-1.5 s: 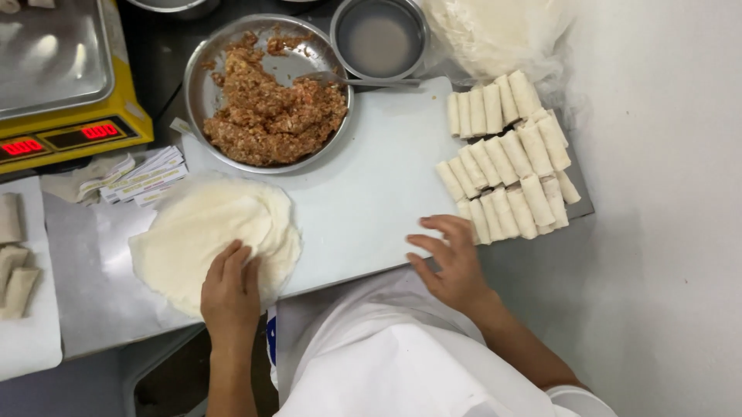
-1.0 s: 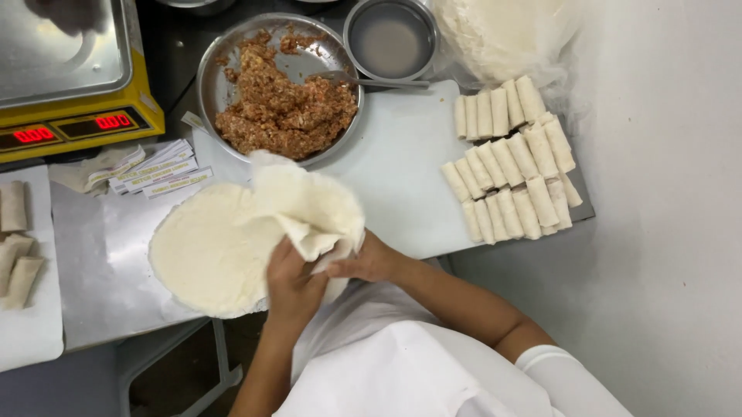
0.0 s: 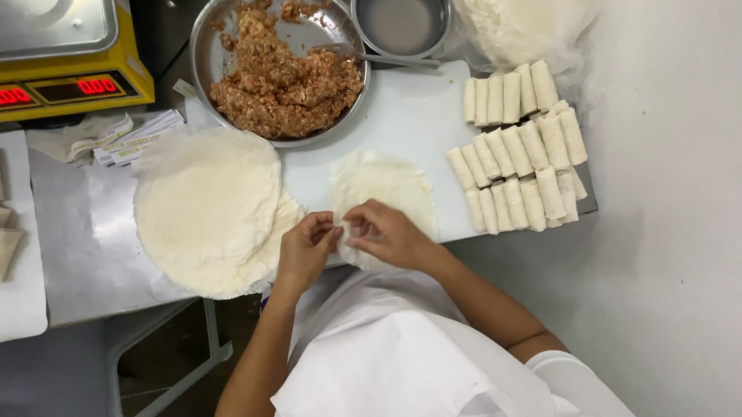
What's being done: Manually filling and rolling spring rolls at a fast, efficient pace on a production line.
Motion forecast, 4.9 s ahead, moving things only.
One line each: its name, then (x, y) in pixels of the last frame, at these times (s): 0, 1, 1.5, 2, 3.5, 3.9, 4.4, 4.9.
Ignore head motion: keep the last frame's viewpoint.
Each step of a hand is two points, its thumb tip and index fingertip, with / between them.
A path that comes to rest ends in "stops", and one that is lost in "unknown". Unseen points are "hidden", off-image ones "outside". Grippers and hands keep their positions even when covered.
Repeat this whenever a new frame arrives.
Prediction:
spring roll wrapper: (384, 203) (384, 206) (375, 228) (360, 204) (368, 198) stops
spring roll wrapper: hidden hidden hidden (279, 219) (252, 231) stops
left hand: (340, 232)/(337, 215) (338, 243)/(339, 228) (327, 220)/(336, 213) (315, 230)/(300, 202) (333, 232)/(350, 222) (333, 236)/(346, 227) (368, 252)/(375, 244) (373, 253)/(377, 247)
right hand: (353, 230)/(351, 210) (365, 235)/(367, 215) (388, 211)/(386, 193) (397, 189)/(403, 165) (403, 167)/(407, 147) (343, 182)/(345, 146) (382, 80)/(377, 66) (391, 55)/(382, 70)

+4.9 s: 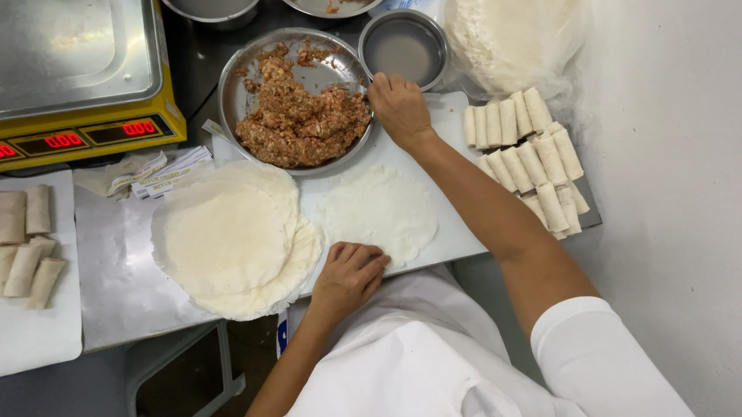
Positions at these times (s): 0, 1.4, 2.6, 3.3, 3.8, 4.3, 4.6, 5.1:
metal fork: (370, 93) (419, 224) (383, 143) stops
spring roll wrapper: (378, 215) (378, 215) (376, 205) (382, 202) (375, 200) (377, 226) (375, 229) (372, 222)
left hand: (382, 267)/(386, 261) (381, 265)/(386, 262) (382, 246)/(383, 240) (367, 241)/(372, 228) (374, 239)/(374, 220) (370, 263)/(378, 250) (367, 266)/(375, 252) (365, 257)/(368, 248)
right hand: (391, 85)/(384, 99) (447, 225)/(438, 224) (385, 244)/(378, 228) (388, 233)/(385, 229) (386, 236)/(377, 228) (377, 245)/(369, 199) (357, 220)/(356, 178) (382, 253)/(381, 245)

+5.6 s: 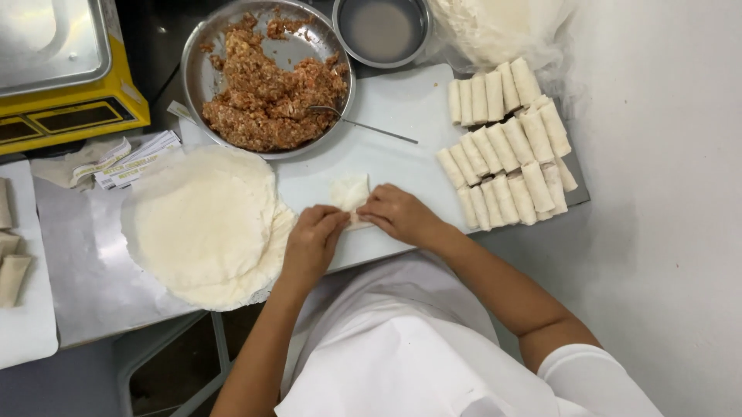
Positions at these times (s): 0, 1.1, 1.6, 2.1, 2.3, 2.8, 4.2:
spring roll wrapper: (352, 204) (347, 182) (370, 186) (459, 204) stops
spring roll wrapper: (243, 240) (243, 240) (243, 240) (243, 240) (246, 228) (328, 216) (330, 207)
left hand: (346, 219)/(346, 214) (328, 166)/(328, 169) (358, 189)/(363, 173) (428, 206)/(441, 182) (277, 212)/(270, 206) (278, 226)/(284, 195) (337, 253)/(314, 224)
right hand: (361, 216)/(359, 209) (356, 160)/(354, 147) (374, 194)/(374, 179) (457, 249)/(463, 225) (456, 249)/(460, 229) (364, 191)/(370, 149) (314, 200)/(315, 163)

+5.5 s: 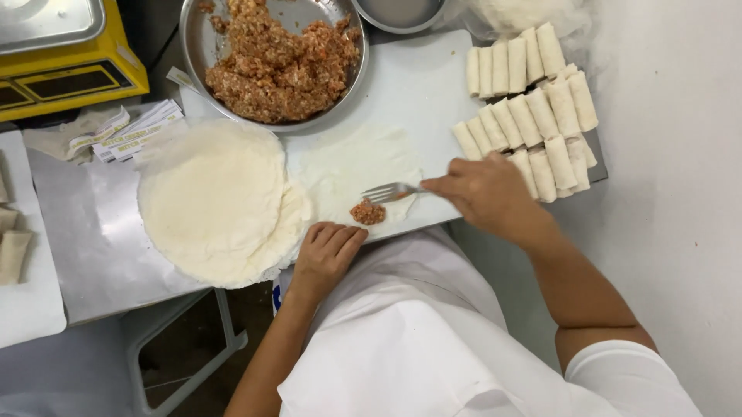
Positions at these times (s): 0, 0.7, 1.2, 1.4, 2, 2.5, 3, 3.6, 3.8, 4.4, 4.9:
metal fork: (415, 190) (372, 88) stops
spring roll wrapper: (357, 183) (345, 170) (356, 172) (357, 175) (367, 166) (360, 179) (358, 199) (356, 187) stops
left hand: (360, 242)/(366, 234) (350, 202)/(352, 183) (341, 209)/(341, 203) (332, 218)/(332, 214) (361, 209)/(368, 193) (355, 219)/(356, 205) (355, 236)/(357, 227) (349, 211)/(345, 203) (350, 217)/(338, 198) (353, 216)/(353, 205) (351, 204)/(357, 194)
right hand: (440, 188)/(432, 189) (360, 184)/(346, 149) (389, 194)/(379, 185) (391, 198)/(378, 184) (388, 196)/(377, 187) (374, 223)/(362, 204) (341, 176)/(339, 131) (368, 208)/(363, 196) (369, 221)/(366, 213) (370, 212)/(365, 205) (361, 208)/(356, 186)

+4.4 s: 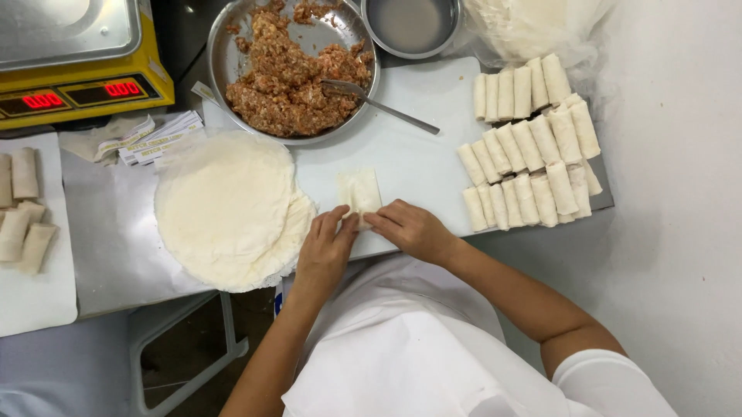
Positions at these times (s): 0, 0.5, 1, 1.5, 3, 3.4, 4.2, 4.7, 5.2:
spring roll wrapper: (474, 210) (474, 210) (474, 210) (474, 210) (493, 214) (487, 212) stops
spring roll wrapper: (361, 198) (360, 195) (360, 199) (362, 190) (481, 207) (473, 209) stops
spring roll wrapper: hidden hidden hidden hidden hidden (246, 211) (342, 203) (354, 197) (353, 198)
layered round wrappers: (225, 205) (225, 205) (225, 205) (225, 205) (225, 205) (227, 202) (337, 203) (349, 197) (348, 199)
left hand: (355, 227)/(355, 216) (354, 215)/(359, 206) (353, 218)/(356, 204) (351, 192)/(351, 176) (452, 251)/(459, 215) (256, 210)/(253, 211) (327, 231)/(338, 210) (337, 244)/(337, 237) (343, 242)/(346, 245)
right hand: (371, 224)/(366, 216) (363, 220)/(359, 198) (368, 214)/(367, 203) (364, 190)/(363, 174) (488, 232)/(499, 215) (441, 231)/(441, 215) (353, 247)/(351, 218) (347, 258)/(348, 246) (350, 252)/(354, 249)

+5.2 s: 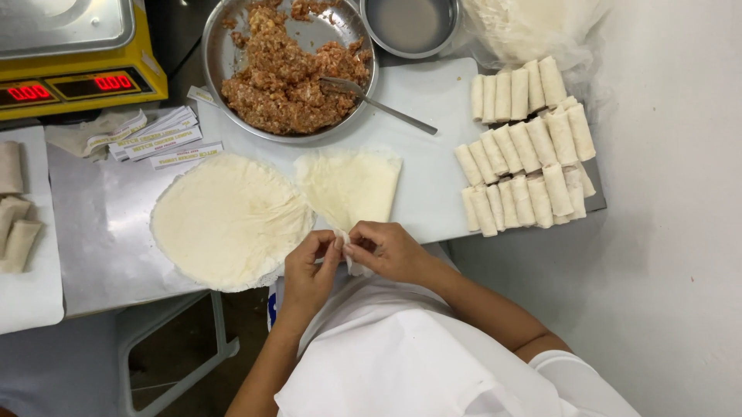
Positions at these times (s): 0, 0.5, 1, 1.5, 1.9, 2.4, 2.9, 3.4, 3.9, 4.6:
spring roll wrapper: (350, 197) (351, 211) (411, 196) (275, 213) (296, 215) (355, 216) (393, 201) (381, 203) (436, 187) (409, 186)
spring roll wrapper: hidden hidden hidden hidden hidden hidden (281, 207) (345, 199) (267, 231) (225, 227)
layered round wrappers: (345, 197) (336, 213) (269, 214) (152, 248) (227, 219) stops
left hand: (340, 241)/(343, 244) (319, 222)/(314, 206) (185, 219)/(210, 186) (159, 298)/(134, 248) (330, 231)/(325, 206) (327, 203)/(336, 192) (229, 214)/(246, 206) (379, 255)/(374, 224) (235, 248)/(239, 246) (377, 183)/(382, 170)
right hand: (346, 251)/(351, 248) (387, 209)/(388, 188) (475, 158)/(470, 157) (300, 218)/(280, 190) (334, 241)/(337, 217) (383, 199)/(375, 184) (458, 147)/(453, 137) (406, 162)/(399, 157) (497, 133)/(493, 119) (425, 182)/(439, 168)

